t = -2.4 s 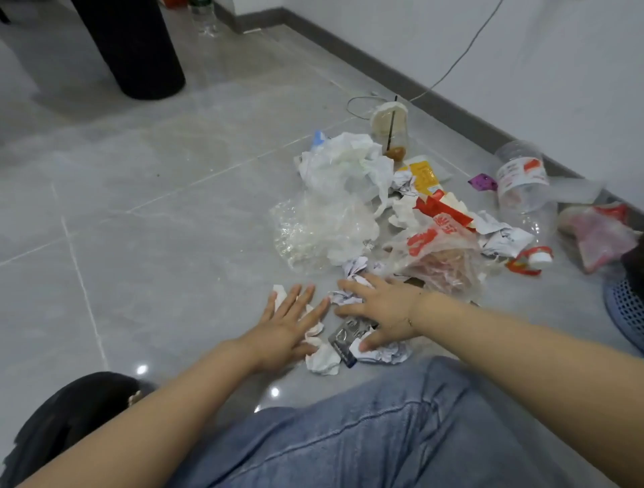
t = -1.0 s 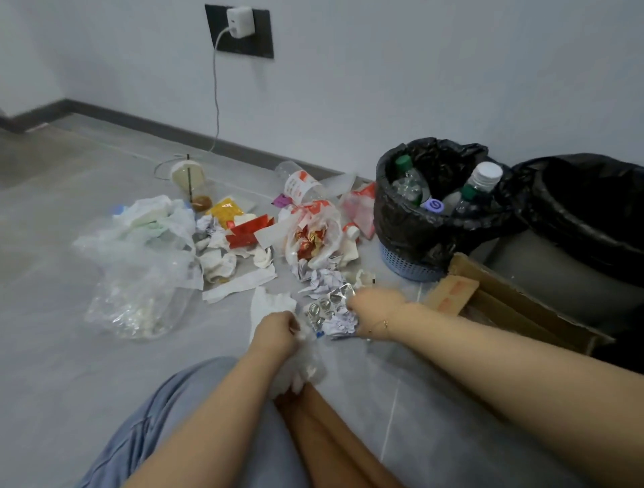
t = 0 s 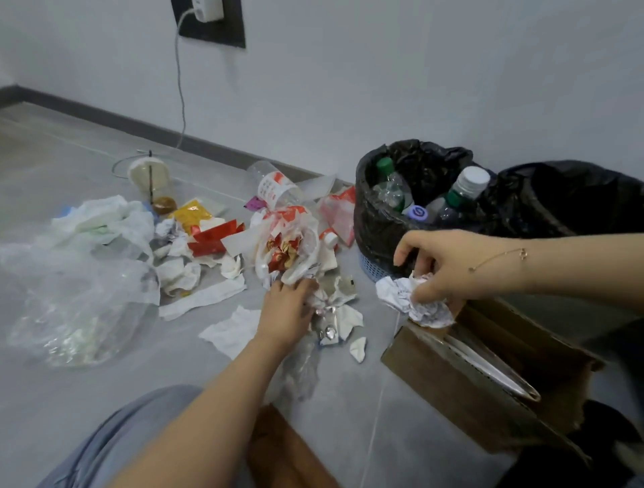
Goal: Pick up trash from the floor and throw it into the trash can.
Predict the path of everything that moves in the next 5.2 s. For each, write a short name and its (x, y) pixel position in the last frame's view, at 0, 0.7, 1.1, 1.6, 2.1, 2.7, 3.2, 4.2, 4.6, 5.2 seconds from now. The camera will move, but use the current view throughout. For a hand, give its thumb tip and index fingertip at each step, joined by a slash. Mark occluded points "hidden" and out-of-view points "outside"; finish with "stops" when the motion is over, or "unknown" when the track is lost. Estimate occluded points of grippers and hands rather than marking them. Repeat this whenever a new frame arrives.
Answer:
crumpled printed paper: (413, 300) (464, 298) (500, 271) (623, 178) (601, 229) hidden hidden hidden hidden hidden
crumpled printed paper: (315, 298) (402, 293) (470, 282) (636, 188) hidden hidden hidden hidden hidden hidden
open cardboard box: (493, 372) (493, 372) (493, 372) (584, 396) (562, 395) (537, 408) stops
clear plastic wrapper: (299, 370) hidden hidden hidden hidden (320, 389) (354, 344) (414, 299) (434, 318) (429, 328)
large white tissue: (231, 330) (231, 330) (231, 330) (231, 330) (231, 330) (231, 330) (231, 330) (294, 321) (359, 330) (385, 334)
left hand: (308, 309)/(313, 282) (402, 293)/(392, 277) (451, 290)/(454, 265) (489, 303)/(491, 268) (460, 336)/(452, 298) (302, 398)/(302, 361) (336, 351)/(339, 353) (283, 330)/(283, 331) (352, 334)/(363, 323) (389, 351)/(377, 306)
right hand: (406, 297)/(394, 268) (457, 297)/(443, 287) (474, 267)/(461, 246) (607, 173)/outside (574, 193)/(565, 187) (367, 340)/(356, 334) (362, 358)/(354, 317) (422, 294)/(435, 298) (423, 318)/(409, 299) (393, 336)/(395, 326)

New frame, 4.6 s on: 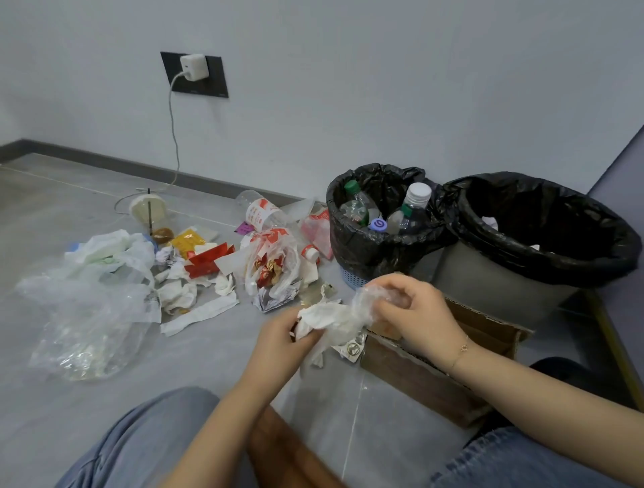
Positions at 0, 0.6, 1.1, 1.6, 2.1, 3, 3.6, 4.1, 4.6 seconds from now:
open cardboard box: (443, 362) (443, 362) (443, 362) (443, 362) (443, 362) (454, 345) (450, 344) (452, 349) (467, 392)
clear plastic wrapper: (370, 300) (375, 312) (367, 316) (401, 296) (395, 300) (549, 164) hidden hidden hidden
large white tissue: (327, 322) (350, 325) (349, 326) (379, 306) (371, 308) (533, 191) (510, 225) hidden hidden
silver pill blister pack: (351, 347) (351, 347) (351, 347) (351, 347) (351, 347) (351, 347) (351, 347) (356, 331) (363, 300)
left hand: (323, 327)/(330, 317) (352, 338)/(342, 303) (340, 328)/(341, 316) (326, 352)/(321, 334) (360, 315)/(355, 290) (411, 338)/(417, 314) (375, 301)/(377, 290) (360, 341)/(343, 316) (356, 304)/(348, 316)
right hand: (377, 308)/(363, 292) (357, 326)/(358, 318) (346, 324)/(351, 320) (385, 303)/(388, 293) (380, 307)/(379, 291) (537, 173)/(546, 176) (484, 199)/(474, 202) (396, 304)/(394, 293) (410, 301)/(399, 286)

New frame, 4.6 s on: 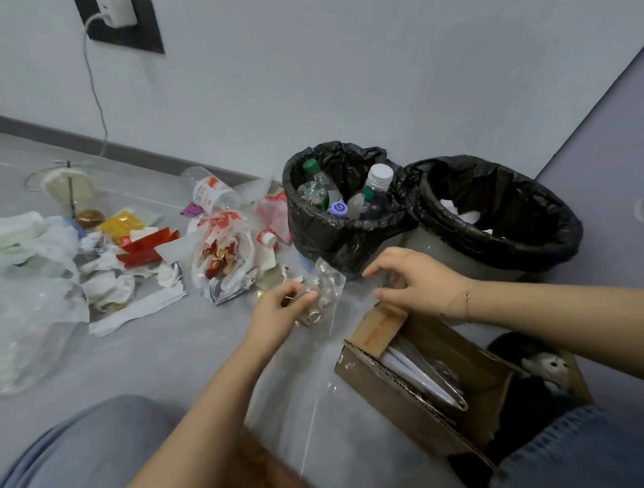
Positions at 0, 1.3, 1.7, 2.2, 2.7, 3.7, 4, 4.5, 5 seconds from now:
silver pill blister pack: (322, 290) (500, 190) hidden hidden hidden hidden hidden hidden hidden
small white tissue scrap: hidden (293, 312) (298, 319) (275, 302) (204, 268) (217, 272) (223, 268) (397, 182) (455, 202)
clear plastic scrap with paper bit: (280, 280) (280, 280) (280, 280) (280, 280) (269, 282) (279, 316) (290, 300) (465, 167) (525, 183)
left hand: (315, 293)/(307, 306) (299, 321)/(297, 301) (290, 338)/(292, 337) (270, 313)/(266, 301) (197, 276)/(185, 270) (210, 279)/(200, 271) (215, 278)/(206, 270) (404, 191)/(394, 181) (492, 180)/(486, 169)
right hand: (371, 290)/(359, 274) (490, 204)/(508, 212) (447, 211)/(431, 210) (319, 288)/(306, 274) (267, 291)/(276, 269) (280, 298)/(278, 293) (295, 285)/(284, 288) (471, 157)/(468, 149) (534, 180)/(537, 180)

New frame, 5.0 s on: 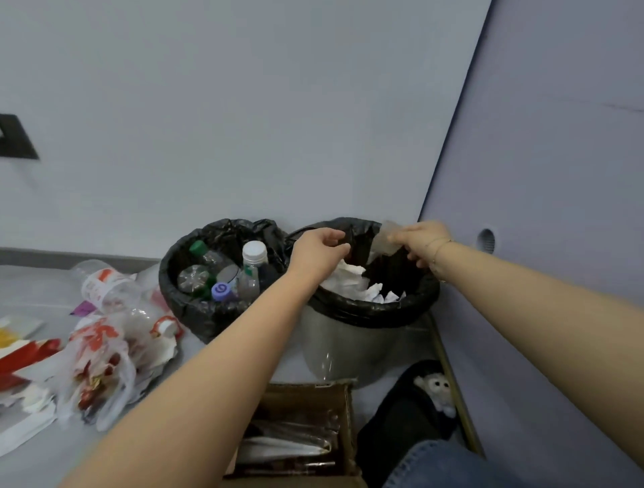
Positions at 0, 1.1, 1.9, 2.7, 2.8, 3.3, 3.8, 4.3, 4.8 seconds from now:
open cardboard box: (297, 438) (280, 450) (277, 449) (281, 453) stops
red-printed plastic bag of wrappers: (99, 367) (99, 367) (99, 367) (99, 367) (99, 367) (104, 360) (103, 372) (146, 309) (279, 265)
left hand: (347, 246)/(344, 234) (219, 458)/(217, 388) (177, 441)/(195, 412) (115, 417)/(123, 390) (77, 415)/(79, 389) (93, 387)/(82, 361) (50, 369)/(55, 361) (81, 309)/(106, 297) (235, 253)/(242, 246)
right hand: (387, 239)/(393, 237) (279, 397)/(275, 389) (248, 453)/(261, 447) (209, 369)/(192, 380) (180, 353)/(163, 359) (92, 355)/(124, 324) (125, 331)/(143, 334) (153, 248)/(171, 239) (277, 240)/(272, 244)

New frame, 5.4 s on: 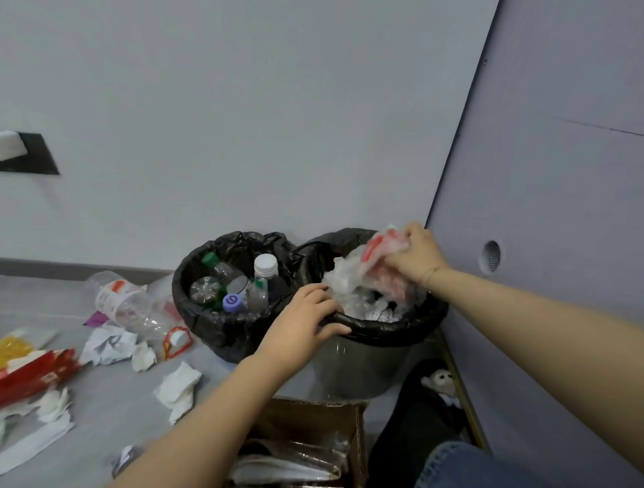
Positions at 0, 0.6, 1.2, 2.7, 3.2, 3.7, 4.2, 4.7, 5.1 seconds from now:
red-printed plastic bag of wrappers: (372, 267) (351, 326) (363, 345) hidden hidden hidden hidden hidden hidden
crumpled printed paper: (126, 460) (126, 460) (126, 460) (126, 460) (168, 459) (150, 418) (198, 383) (214, 393) (218, 377)
folded white tissue: (178, 389) (178, 389) (178, 389) (178, 389) (178, 389) (178, 389) (178, 389) (182, 383) (164, 374)
grey trash can with black liner: (367, 312) (368, 313) (378, 334) (357, 304) stops
left hand: (351, 323)/(342, 309) (344, 383)/(342, 363) (331, 412)/(333, 398) (154, 446)/(160, 427) (142, 476)/(143, 439) (142, 443)/(123, 435) (148, 421)/(149, 405) (183, 407)/(181, 386) (161, 393)/(151, 410)
right hand: (383, 253)/(398, 238) (367, 350)/(359, 333) (366, 365)/(366, 341) (217, 378)/(218, 377) (161, 426)/(169, 421) (167, 397)/(180, 380) (200, 389)/(198, 380) (219, 391)/(221, 397) (218, 380)/(216, 380)

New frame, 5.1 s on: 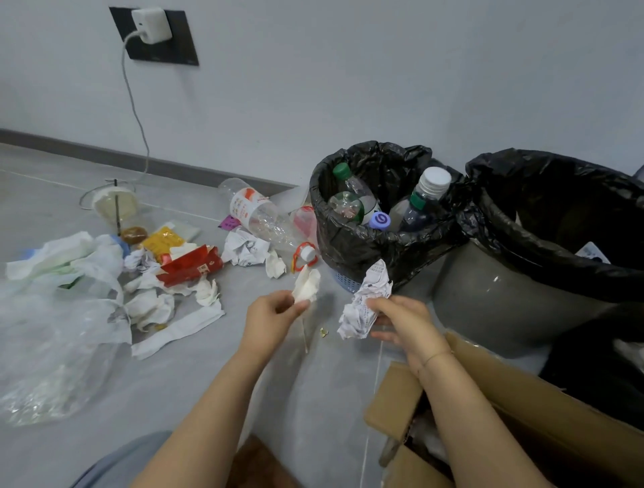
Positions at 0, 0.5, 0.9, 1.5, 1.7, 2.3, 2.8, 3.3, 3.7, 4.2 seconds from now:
crumpled printed paper: (364, 300) (342, 302) (357, 299) (374, 297) (374, 298) (374, 299) (350, 233) (638, 155) (576, 221) hidden
folded white tissue: (306, 285) (317, 309) (338, 310) (354, 308) (352, 309) (352, 310) (327, 249) (595, 173) (563, 244) hidden
cotton swab: (305, 337) (305, 337) (305, 337) (308, 328) (327, 325) (335, 336) (321, 288) (544, 200) hidden hidden
left hand: (305, 302)/(295, 316) (314, 330)/(321, 315) (300, 318)/(295, 303) (289, 333)/(289, 335) (313, 325)/(311, 323) (320, 336)/(321, 330) (314, 300)/(314, 302) (521, 212)/(518, 211) (540, 198)/(556, 193) (399, 238)/(408, 223)
right hand: (366, 303)/(362, 302) (342, 304)/(334, 300) (356, 309)/(358, 298) (373, 307)/(377, 290) (373, 308)/(377, 292) (372, 306)/(377, 291) (358, 241)/(358, 212) (634, 146)/(628, 124) (607, 216)/(601, 204) (456, 218)/(437, 207)

